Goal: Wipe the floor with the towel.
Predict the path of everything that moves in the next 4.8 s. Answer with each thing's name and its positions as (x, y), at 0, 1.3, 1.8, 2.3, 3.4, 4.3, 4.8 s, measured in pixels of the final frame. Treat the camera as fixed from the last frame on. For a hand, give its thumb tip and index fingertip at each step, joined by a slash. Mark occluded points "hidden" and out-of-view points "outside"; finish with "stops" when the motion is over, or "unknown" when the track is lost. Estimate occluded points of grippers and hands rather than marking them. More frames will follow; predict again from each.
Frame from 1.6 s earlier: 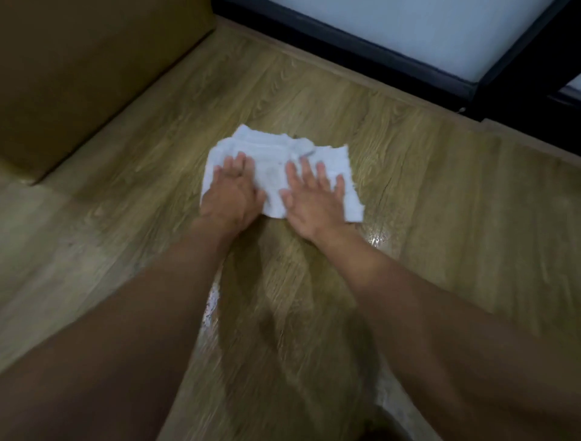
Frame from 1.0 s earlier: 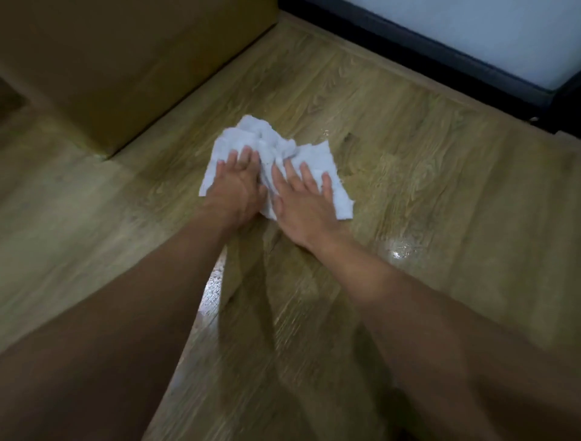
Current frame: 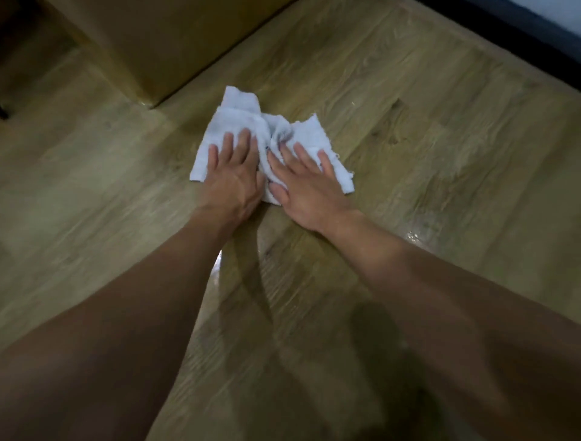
white towel: (269, 153) (233, 172) (230, 202) (237, 224) (263, 241) (390, 311) (468, 346)
left hand: (261, 165)/(253, 135) (230, 188)/(212, 156) (219, 230)/(204, 192) (224, 279)/(214, 248) (261, 274)/(237, 237) (394, 346)/(371, 285) (465, 374)/(447, 307)
right hand: (273, 181)/(268, 149) (242, 202)/(232, 171) (250, 234)/(236, 209) (263, 254)/(250, 234) (283, 258)/(272, 224) (422, 358)/(410, 318) (517, 381)/(501, 336)

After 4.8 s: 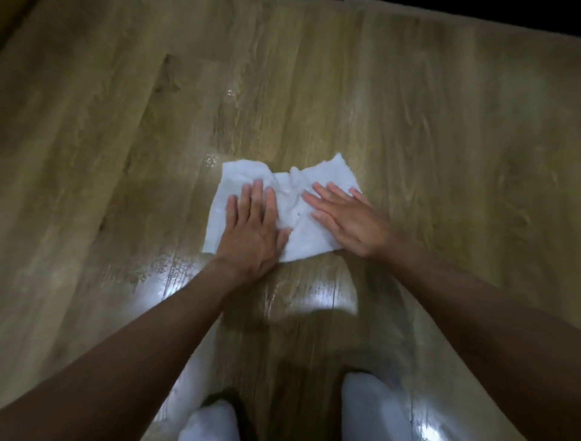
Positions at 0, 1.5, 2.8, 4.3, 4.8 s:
white towel: (285, 209) (354, 204) (446, 231) (551, 249) (569, 257)
left hand: (287, 228)/(267, 192) (353, 213)/(339, 174) (443, 242)/(415, 209) (549, 275)/(549, 229) (563, 294)/(536, 255)
right hand: (318, 211)/(306, 190) (379, 222)/(372, 188) (463, 237)/(461, 204) (569, 271)/(572, 243) outside

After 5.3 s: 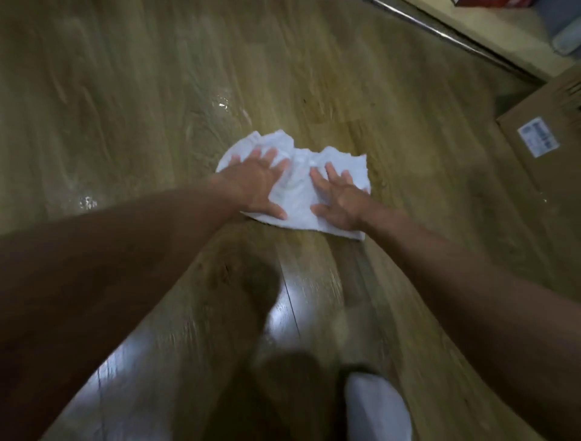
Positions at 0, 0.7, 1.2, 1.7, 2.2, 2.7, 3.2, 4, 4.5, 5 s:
white towel: (298, 185) (332, 158) (382, 166) (403, 167) (404, 165) (429, 161) (464, 175) (433, 190) (378, 209) (338, 220)
left hand: (288, 215)/(288, 155) (327, 188)/(322, 125) (378, 203)/(374, 142) (410, 201)/(398, 144) (410, 182)/(401, 144) (442, 172)/(428, 148) (475, 185)/(473, 156) (424, 205)/(404, 188) (356, 229)/(342, 210) (323, 240)/(309, 214)
right hand: (312, 204)/(314, 167) (348, 186)/(350, 158) (403, 191)/(402, 168) (416, 186)/(422, 163) (418, 189)/(425, 165) (447, 182)/(453, 161) (483, 195)/(491, 174) (438, 204)/(444, 180) (376, 230)/(374, 199) (339, 248)/(338, 209)

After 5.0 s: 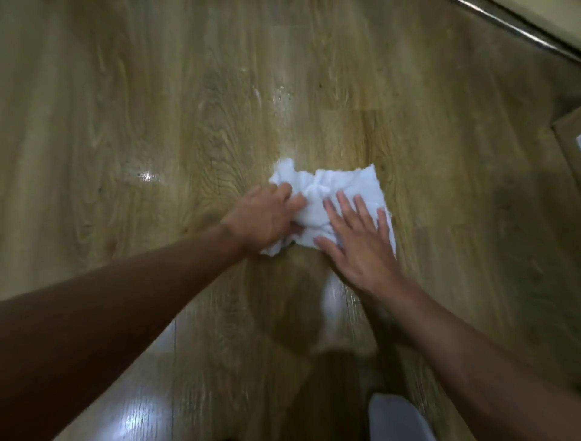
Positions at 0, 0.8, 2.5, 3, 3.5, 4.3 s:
white towel: (325, 207) (265, 213) (177, 201) (132, 200) (126, 202) (103, 212)
left hand: (304, 224)/(299, 198) (244, 239)/(233, 209) (128, 236)/(143, 198) (73, 225)/(85, 196) (84, 215)/(90, 196) (49, 236)/(72, 199)
right hand: (320, 236)/(328, 197) (244, 234)/(255, 191) (180, 210)/(176, 181) (143, 212)/(135, 181) (139, 225)/(129, 193) (115, 224)/(118, 196)

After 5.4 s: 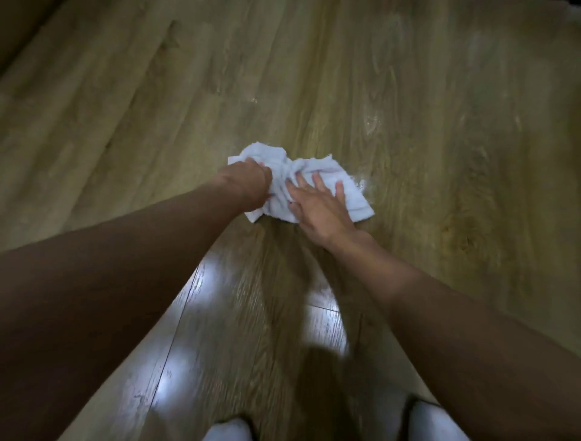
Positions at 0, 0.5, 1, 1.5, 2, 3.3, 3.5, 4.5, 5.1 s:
white towel: (295, 185) (270, 176) (243, 185) (193, 196) (172, 190) (58, 190) (63, 220) (183, 249) (235, 241)
left hand: (263, 207)/(254, 196) (233, 175)/(234, 168) (220, 184)/(218, 157) (171, 205)/(161, 184) (139, 194)/(131, 166) (20, 209)/(10, 191) (49, 238)/(32, 206) (173, 284)/(170, 253) (223, 256)/(217, 208)
right hand: (293, 200)/(284, 176) (272, 197)/(261, 175) (250, 211)/(241, 189) (205, 222)/(195, 199) (177, 221)/(171, 198) (63, 202)/(48, 183) (76, 249)/(64, 240) (210, 274)/(198, 250) (238, 275)/(226, 250)

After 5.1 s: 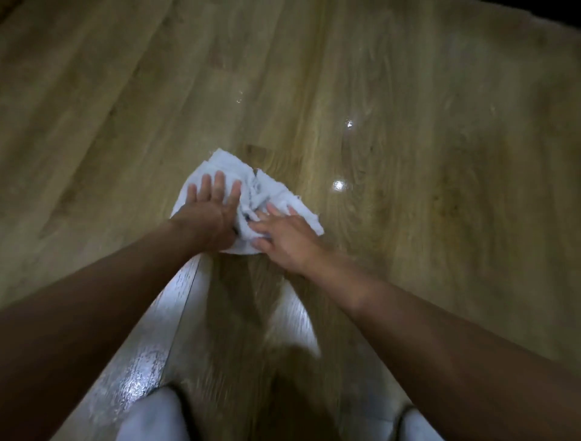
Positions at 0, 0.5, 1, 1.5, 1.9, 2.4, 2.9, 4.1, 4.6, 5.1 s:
white towel: (247, 205) (301, 216) (369, 242) (424, 276) (439, 254) (475, 275) (508, 247) (574, 311) outside outside
left hand: (235, 220)/(228, 175) (285, 240)/(289, 198) (360, 262)/(370, 223) (382, 298)/(394, 270) (408, 267)/(399, 241) (444, 282)/(435, 252) (491, 257)/(481, 232) (572, 324)/outside outside outside
right hand: (252, 236)/(239, 213) (318, 256)/(305, 231) (388, 289)/(378, 262) (453, 313)/(441, 286) (469, 298)/(460, 268) (512, 315)/(500, 287) (524, 282)/(515, 263) outside/(571, 313) outside outside

